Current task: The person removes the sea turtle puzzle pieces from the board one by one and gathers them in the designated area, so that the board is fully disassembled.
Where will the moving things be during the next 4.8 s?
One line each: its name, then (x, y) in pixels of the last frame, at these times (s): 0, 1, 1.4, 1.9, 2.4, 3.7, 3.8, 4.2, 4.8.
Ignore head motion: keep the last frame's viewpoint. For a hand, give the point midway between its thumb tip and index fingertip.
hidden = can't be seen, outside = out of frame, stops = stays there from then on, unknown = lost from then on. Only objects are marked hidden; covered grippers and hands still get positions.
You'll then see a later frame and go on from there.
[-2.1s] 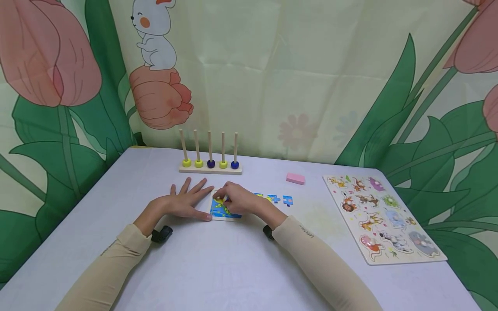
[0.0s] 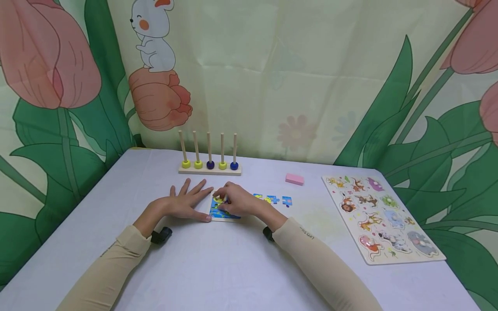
yellow and blue puzzle piece: (219, 204) (235, 205) (246, 207) (257, 209) (258, 209) (258, 209) (258, 209) (258, 209) hidden
right hand: (218, 203) (238, 206) (249, 210) (258, 212) (259, 212) (258, 213) (258, 213) (257, 210) (236, 205)

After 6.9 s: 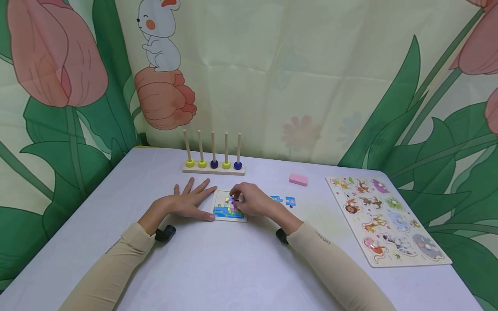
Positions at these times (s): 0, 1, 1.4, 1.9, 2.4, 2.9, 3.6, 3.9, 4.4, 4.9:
purple and yellow-green puzzle piece: (232, 205) (233, 204) (232, 203) (232, 203) (236, 204) (251, 204) (274, 208) stops
right hand: (233, 201) (231, 203) (231, 203) (231, 203) (237, 204) (252, 207) (277, 212) stops

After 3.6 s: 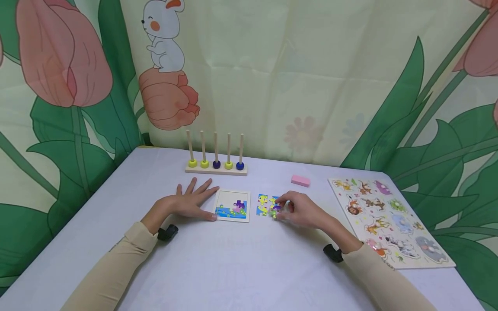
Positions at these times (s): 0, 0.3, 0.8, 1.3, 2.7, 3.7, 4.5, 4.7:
right hand: (279, 213) (281, 213) (282, 214) (281, 215) (242, 208) stops

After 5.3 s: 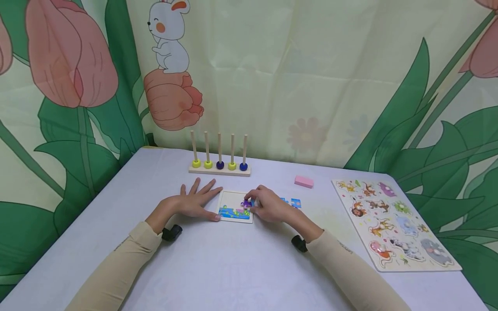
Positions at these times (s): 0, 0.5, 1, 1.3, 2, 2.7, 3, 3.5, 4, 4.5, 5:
purple and blue puzzle piece: (248, 204) (258, 206) (275, 208) (283, 208) (296, 213) stops
right hand: (249, 206) (260, 208) (276, 211) (285, 212) (298, 216) stops

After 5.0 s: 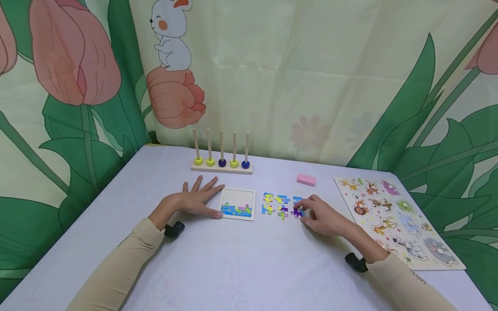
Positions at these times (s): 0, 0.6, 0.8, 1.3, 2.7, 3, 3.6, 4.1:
right hand: (300, 216) (277, 212) (264, 212) (239, 208) (232, 209) stops

